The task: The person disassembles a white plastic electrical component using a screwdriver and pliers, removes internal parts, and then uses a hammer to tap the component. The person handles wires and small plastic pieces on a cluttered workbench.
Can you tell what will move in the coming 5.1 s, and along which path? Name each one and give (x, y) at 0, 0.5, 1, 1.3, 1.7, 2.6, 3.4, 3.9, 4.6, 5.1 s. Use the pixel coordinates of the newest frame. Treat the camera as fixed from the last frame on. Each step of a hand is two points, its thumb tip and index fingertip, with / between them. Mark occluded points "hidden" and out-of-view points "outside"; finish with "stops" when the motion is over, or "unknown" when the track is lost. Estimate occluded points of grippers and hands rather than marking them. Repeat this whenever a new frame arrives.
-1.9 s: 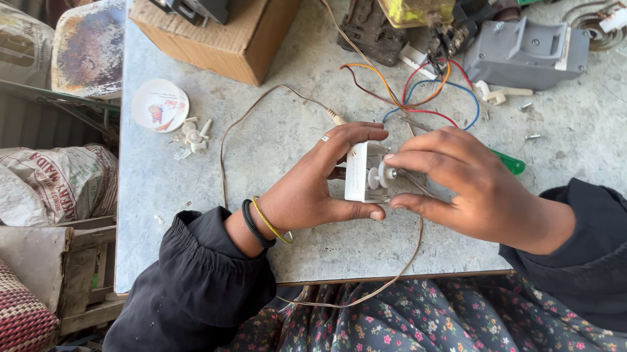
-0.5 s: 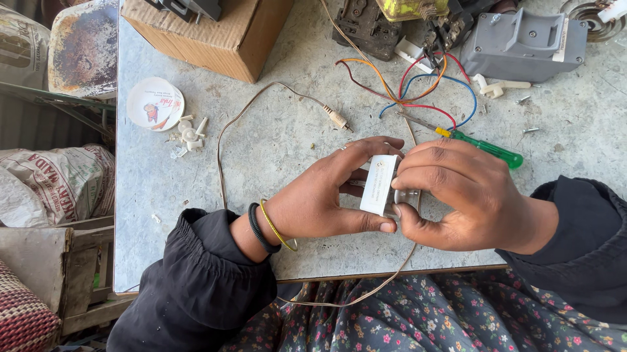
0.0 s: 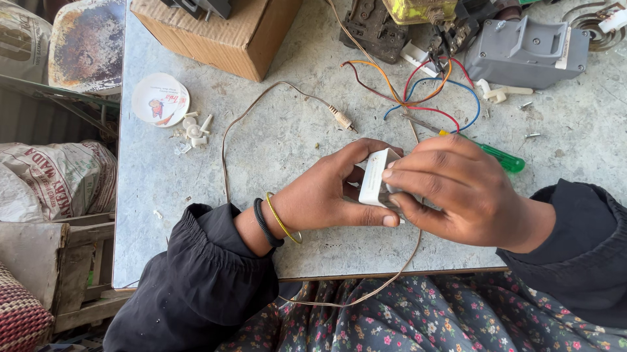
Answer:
white plastic component housing: (380, 179) (377, 178) (374, 180) (377, 168) (382, 166) (386, 144) (378, 173) (379, 181) (384, 173) (398, 162)
small white plastic gear: hidden hidden hidden hidden hidden hidden hidden (369, 177) (261, 116) (283, 117)
left hand: (391, 227)/(397, 152) (397, 224)/(395, 148) (392, 226)/(395, 144) (385, 193)/(393, 137) (384, 192)/(394, 133) (379, 184)/(376, 148) (371, 187)/(364, 154) (374, 190)/(362, 161) (278, 112)/(271, 109) (286, 129)/(283, 122)
right hand: (394, 197)/(391, 178) (384, 204)/(380, 179) (394, 203)/(385, 167) (400, 191)/(392, 166) (400, 189)/(393, 161) (395, 185)/(388, 163) (394, 188)/(389, 157) (395, 194)/(395, 166) (410, 180)/(401, 152) (419, 173)/(412, 140)

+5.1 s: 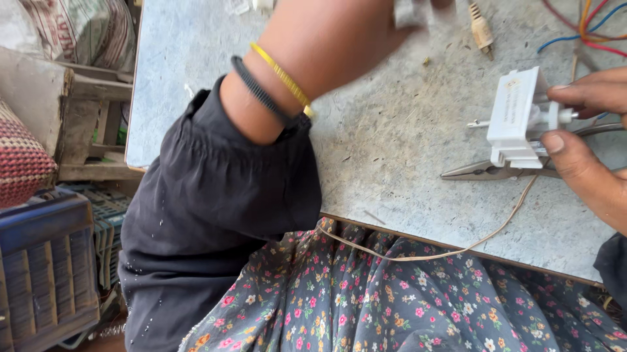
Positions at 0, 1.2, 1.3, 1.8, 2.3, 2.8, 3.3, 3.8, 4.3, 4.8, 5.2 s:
white plastic component housing: (519, 119) (509, 125) (507, 126) (514, 127) (542, 128) (512, 137) (500, 137) (525, 131) (534, 61) (544, 73) (510, 29)
small white plastic gear: (411, 12) (353, 9) (353, 9) hidden hidden hidden hidden hidden hidden hidden hidden
left hand: (411, 31)/(411, 18) (371, 107)/(371, 100) (373, 98)/(372, 92) outside outside (355, 42)/(361, 21) outside (505, 197)/(557, 79) (489, 120)/(567, 51) (483, 117)/(586, 50) (487, 14)/(512, 20)
right hand: (543, 141)/(557, 96) (535, 142)/(551, 100) (535, 144)/(550, 105) (536, 149)/(552, 106) (554, 152)/(568, 106) (534, 159)/(547, 116) (528, 162)/(546, 114) (537, 160)/(559, 121) (553, 147)/(597, 61) (537, 127)/(512, 97) (520, 148)/(548, 95)

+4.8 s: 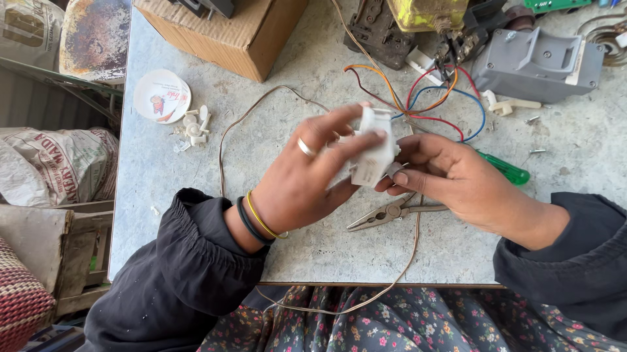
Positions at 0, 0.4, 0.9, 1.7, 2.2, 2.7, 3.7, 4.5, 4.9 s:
white plastic component housing: (373, 147) (352, 122) (400, 161) (367, 168) (349, 162) (338, 150) (317, 139) stops
metal needle-nose pliers: (392, 212) (392, 212) (392, 212) (392, 212) (392, 212) (392, 212) (405, 162) (395, 174) (387, 189)
small round white-grey rotor piece: (395, 171) (391, 175) (304, 296) hidden hidden hidden hidden hidden hidden
left hand: (358, 178)/(378, 134) (327, 120)/(358, 113) (376, 186)/(362, 125) (366, 216)/(359, 120) (359, 195)/(337, 125) (359, 185)/(330, 110) (346, 173)/(312, 93) (338, 169)/(297, 95) (333, 161)/(304, 99)
right hand: (403, 176)/(383, 158) (392, 194)/(386, 158) (394, 183)/(396, 146) (391, 217)/(380, 166) (407, 191)/(404, 167) (444, 201)/(408, 180) (432, 179)/(429, 158) (429, 200)/(425, 191) (425, 213)/(419, 202)

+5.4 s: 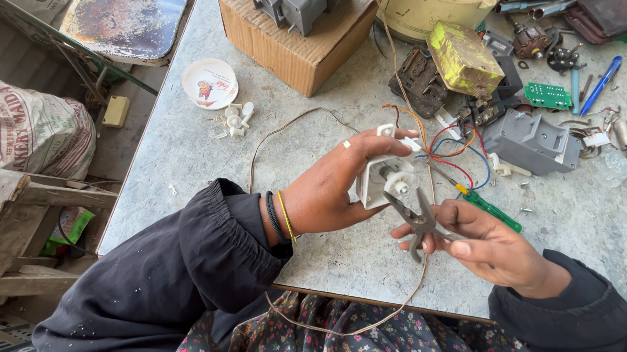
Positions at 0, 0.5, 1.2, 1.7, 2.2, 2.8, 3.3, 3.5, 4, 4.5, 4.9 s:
white plastic component housing: (386, 176) (396, 191) (393, 209) (385, 182) (383, 182) (395, 216) (402, 232) (410, 237) (414, 254) (401, 201) (395, 189)
metal needle-nose pliers: (423, 224) (421, 230) (412, 240) (430, 217) (418, 242) (425, 264) (431, 282) (426, 288) (419, 298) (403, 273) (424, 260)
left hand: (388, 207)/(403, 145) (392, 227)/(419, 169) (393, 251)/(417, 185) (392, 222)/(400, 152) (391, 215)/(397, 151) (388, 252)/(419, 200) (383, 259)/(417, 221) (382, 258)/(425, 229) (389, 257)/(424, 250) (390, 224)/(418, 191) (381, 206)/(419, 168)
right hand: (459, 242)/(434, 234) (458, 241)/(408, 221) (423, 276)/(413, 273) (430, 239)/(405, 231) (422, 259)/(386, 244) (433, 275)/(408, 295) (441, 292)/(423, 329) (435, 300)/(415, 330) (428, 339)/outside (411, 312)/(390, 298) (428, 284)/(393, 264)

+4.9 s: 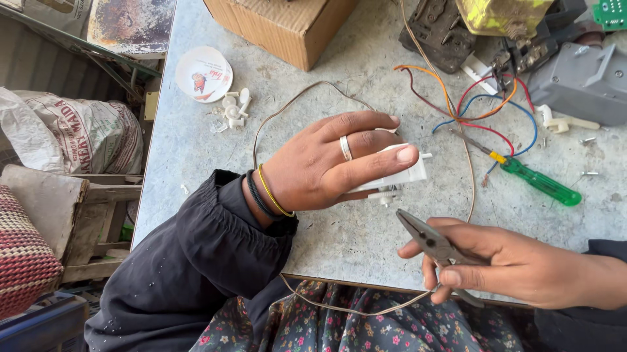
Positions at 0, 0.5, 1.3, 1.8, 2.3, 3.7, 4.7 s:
white plastic component housing: (392, 174) (373, 154) (375, 170) (384, 169) (386, 183) (380, 169) (420, 199)
metal needle-nose pliers: (439, 248) (440, 226) (429, 210) (432, 207) (438, 231) (445, 183) (428, 182)
left hand: (383, 192)/(412, 149) (380, 192)/(393, 129) (393, 190)/(400, 149) (406, 228)/(399, 140) (403, 238)/(411, 173) (403, 217)/(404, 139) (414, 252)/(448, 172)
right hand: (448, 273)/(410, 250) (454, 243)/(419, 223) (449, 233)/(430, 205) (448, 229)/(416, 200) (441, 251)/(446, 276) (455, 201)/(447, 171) (450, 230)/(441, 204)

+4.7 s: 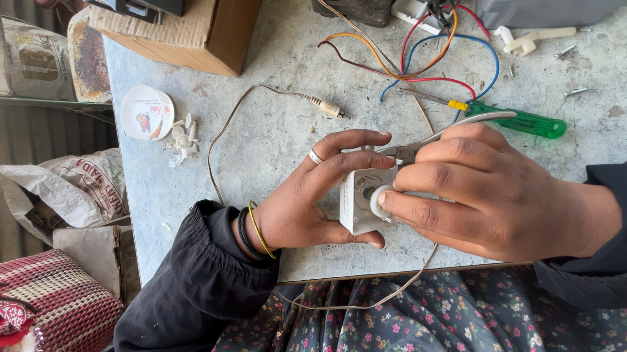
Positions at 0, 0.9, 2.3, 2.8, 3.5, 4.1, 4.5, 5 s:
white plastic component housing: (367, 199) (367, 198) (388, 150) (394, 154) (394, 157) (402, 156) (402, 148) (401, 146)
left hand: (379, 253)/(384, 165) (380, 235)/(380, 165) (343, 216)/(312, 149) (334, 194)/(326, 177) (310, 197)/(312, 181) (342, 189)/(326, 171) (323, 193)/(323, 176) (317, 192)/(316, 178)
right hand: (408, 223)/(384, 204) (393, 231)/(402, 173) (440, 164)/(417, 118) (450, 166)/(428, 120) (463, 154)/(444, 108) (447, 164)/(454, 132) (459, 142)/(452, 101) (474, 114)/(444, 87)

